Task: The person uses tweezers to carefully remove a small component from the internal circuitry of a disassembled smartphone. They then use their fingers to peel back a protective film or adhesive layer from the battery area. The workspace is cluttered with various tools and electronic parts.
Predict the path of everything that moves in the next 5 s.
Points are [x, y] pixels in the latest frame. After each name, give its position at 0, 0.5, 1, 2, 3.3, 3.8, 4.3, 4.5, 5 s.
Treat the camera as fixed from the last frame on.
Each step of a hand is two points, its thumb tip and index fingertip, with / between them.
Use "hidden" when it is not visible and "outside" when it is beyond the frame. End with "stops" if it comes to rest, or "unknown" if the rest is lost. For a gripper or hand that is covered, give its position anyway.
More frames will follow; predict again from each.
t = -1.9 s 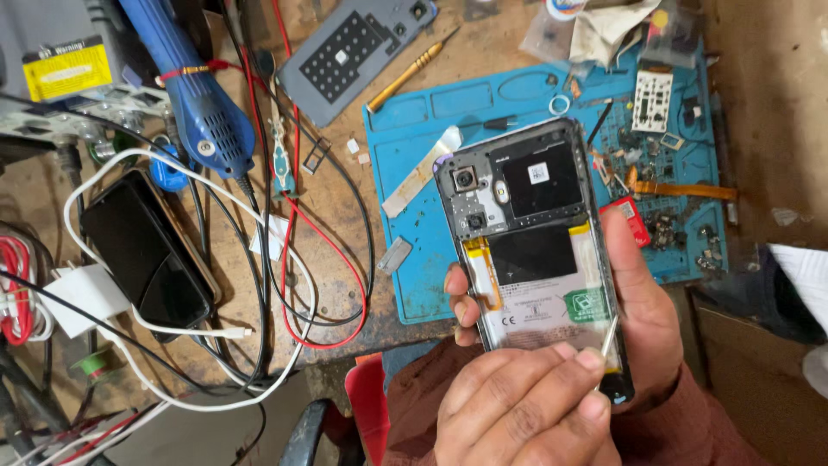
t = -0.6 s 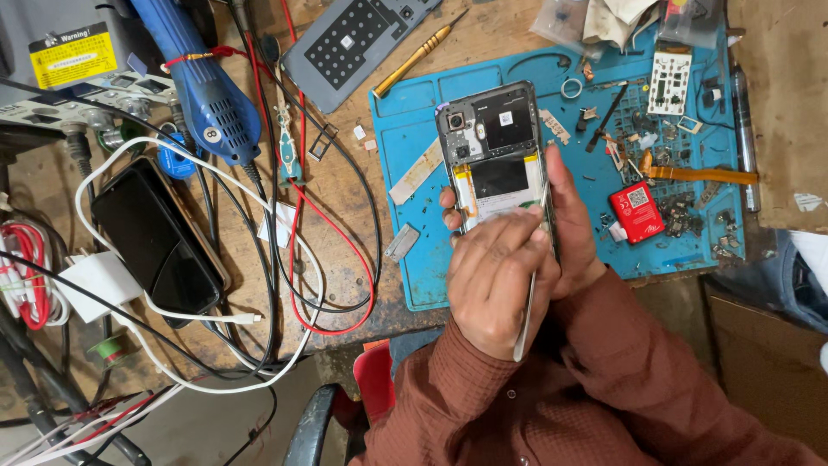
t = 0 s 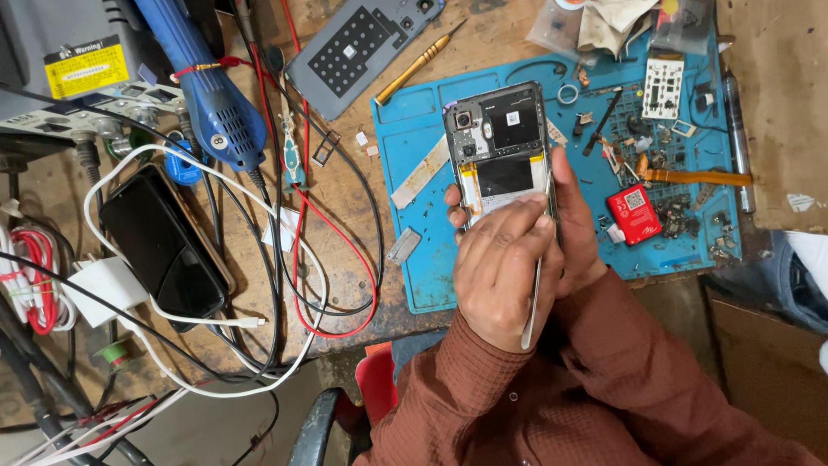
metal tweezers: [538, 265] [533, 262] [535, 261] [521, 266] [496, 274] [489, 273] [499, 280] [513, 269] [520, 279]
left hand: [553, 234]/[546, 223] [552, 227]/[544, 215] [552, 229]/[544, 214] [540, 241]/[531, 230] [522, 255]/[513, 250] [515, 255]/[508, 249] [527, 259]/[518, 255] [533, 245]/[524, 240] [537, 253]/[531, 242]
right hand: [572, 147]/[467, 160] [569, 146]/[466, 161] [566, 150]/[468, 165] [572, 147]/[467, 164] [557, 141]/[460, 159] [557, 142]/[458, 157] [564, 141]/[464, 154] [562, 143]/[463, 157] [557, 138]/[457, 155]

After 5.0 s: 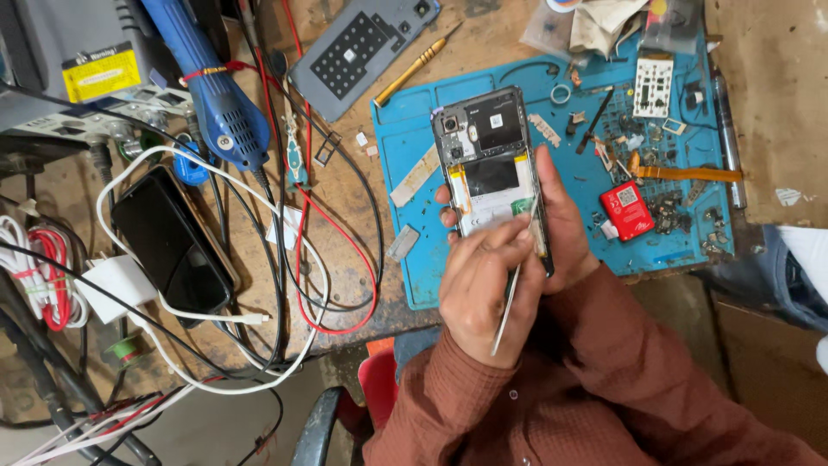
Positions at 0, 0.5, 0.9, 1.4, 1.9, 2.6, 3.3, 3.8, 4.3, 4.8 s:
disassembled smartphone: [493, 185] [491, 198] [494, 199] [489, 189] [494, 204] [532, 208] [515, 188] [508, 186] [486, 188] [484, 188]
metal tweezers: [515, 276] [515, 253] [519, 254] [515, 239] [506, 274] [470, 244] [494, 329] [456, 178] [473, 249] [464, 224]
left hand: [531, 250]/[524, 240] [529, 235]/[519, 219] [537, 229]/[525, 215] [529, 223]/[519, 205] [530, 243]/[520, 233] [507, 238]/[498, 185] [524, 304]/[525, 292] [522, 185]/[473, 135] [496, 237]/[494, 214] [488, 217]/[485, 203]
right hand: [549, 142]/[454, 160] [547, 161]/[459, 185] [548, 163]/[460, 187] [547, 169]/[466, 191] [553, 166]/[458, 185] [589, 237]/[526, 156] [603, 166]/[469, 164] [573, 153]/[484, 144] [550, 159]/[480, 165] [548, 159]/[476, 168]

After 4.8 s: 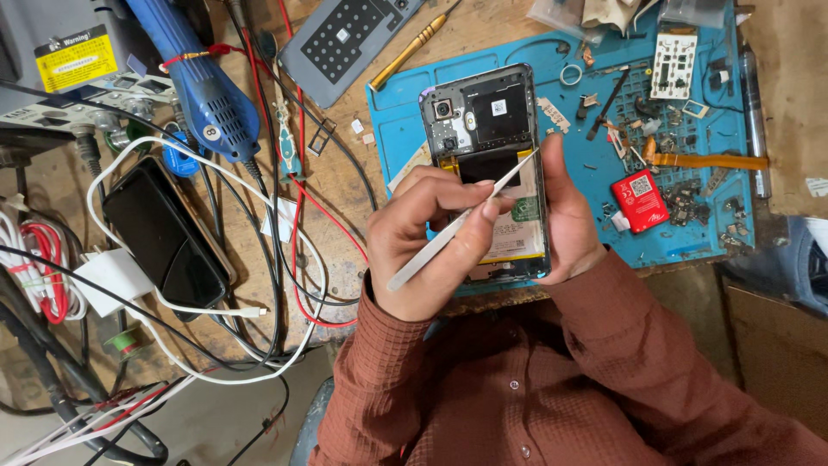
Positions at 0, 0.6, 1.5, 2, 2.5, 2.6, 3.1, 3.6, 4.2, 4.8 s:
disassembled smartphone: [488, 173] [485, 177] [485, 178] [488, 174] [486, 176] [484, 175] [483, 180] [490, 175] [509, 155] [503, 164]
metal tweezers: [463, 219] [447, 199] [446, 216] [451, 222] [447, 218] [446, 218] [452, 237] [460, 234] [389, 252] [360, 196]
left hand: [491, 212]/[487, 195] [467, 190]/[470, 181] [478, 204]/[482, 202] [485, 209]/[487, 208] [472, 207]/[477, 205] [473, 208]/[476, 204] [487, 230]/[484, 230] [495, 228]/[496, 224] [402, 235]/[397, 209] [445, 257]/[454, 205]
right hand: [560, 141]/[479, 152] [557, 140]/[470, 156] [549, 138]/[471, 156] [555, 134]/[475, 150] [550, 136]/[471, 150] [547, 134]/[470, 149] [547, 130]/[459, 146] [555, 128]/[457, 148] [583, 115]/[469, 118] [580, 123]/[467, 129]

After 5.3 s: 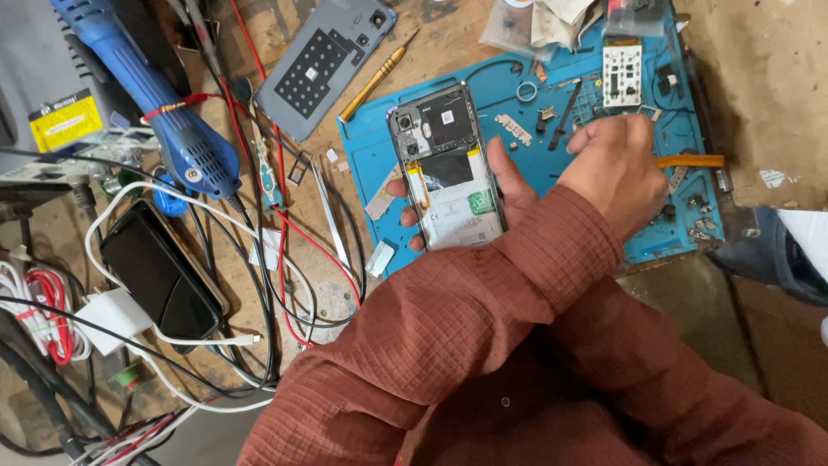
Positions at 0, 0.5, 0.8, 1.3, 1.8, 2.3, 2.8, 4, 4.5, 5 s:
disassembled smartphone: [448, 179] [446, 173] [447, 171] [440, 163] [441, 109] [455, 179] [447, 181] stops
small thin metal blade: hidden hidden hidden [592, 108] [551, 129] [461, 214] [453, 172] [450, 154] hidden hidden
left hand: [622, 186]/[597, 175] [598, 162]/[597, 158] [604, 131]/[587, 119] [576, 112]/[580, 91] [515, 133]/[516, 102] [444, 234]/[436, 206] [442, 190]/[436, 167] [447, 173]/[439, 155] [454, 191]/[450, 172] [456, 201]/[454, 179]
right hand: [502, 132]/[407, 154] [501, 132]/[414, 149] [487, 137]/[416, 144] [469, 173]/[417, 167] [503, 137]/[443, 139] [496, 144]/[420, 165] [495, 151]/[460, 174] [492, 156]/[453, 170] [491, 153]/[446, 167] [492, 155]/[446, 167]

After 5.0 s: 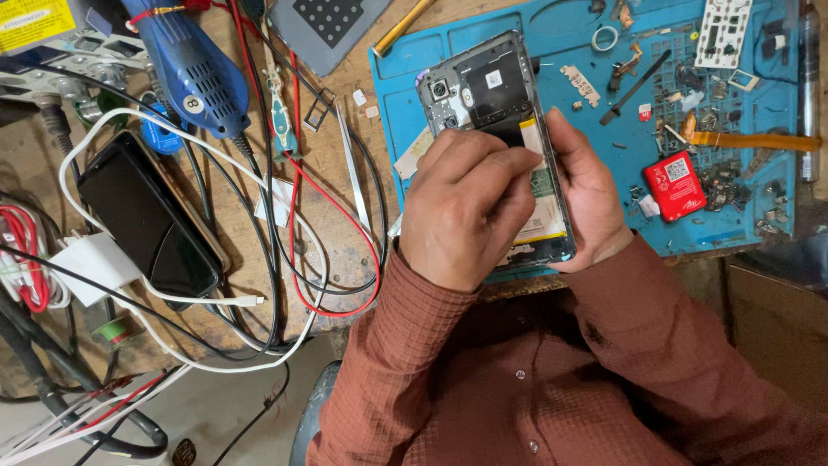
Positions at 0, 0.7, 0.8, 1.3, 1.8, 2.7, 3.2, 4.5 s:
left hand: [524, 183]/[531, 157] [522, 180]/[529, 155] [523, 184]/[530, 159] [530, 200]/[538, 177] [525, 192]/[532, 168] [529, 205]/[541, 182] [526, 210]/[538, 188] [537, 226]/[549, 204]
right hand: [561, 119]/[502, 130] [560, 116]/[507, 129] [558, 118]/[502, 128] [557, 116]/[478, 133] [558, 114]/[475, 130] [560, 111]/[475, 127] [551, 109]/[461, 123] [557, 105]/[451, 125]

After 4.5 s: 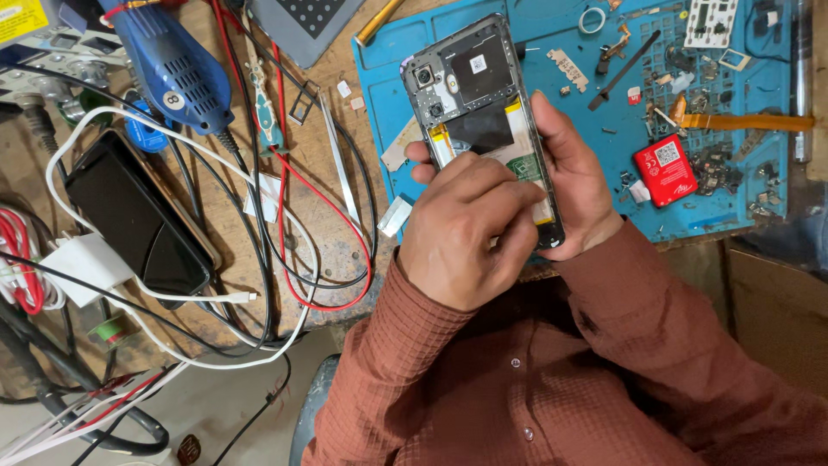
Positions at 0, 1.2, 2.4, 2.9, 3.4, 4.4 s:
left hand: [526, 216]/[537, 193] [524, 211]/[533, 190] [532, 235]/[543, 212] [533, 226]/[542, 207] [530, 237]/[540, 212] [537, 200]/[544, 158]
right hand: [542, 92]/[436, 117] [543, 97]/[440, 115] [543, 90]/[437, 110] [544, 88]/[436, 109] [546, 88]/[435, 110] [561, 87]/[443, 101]

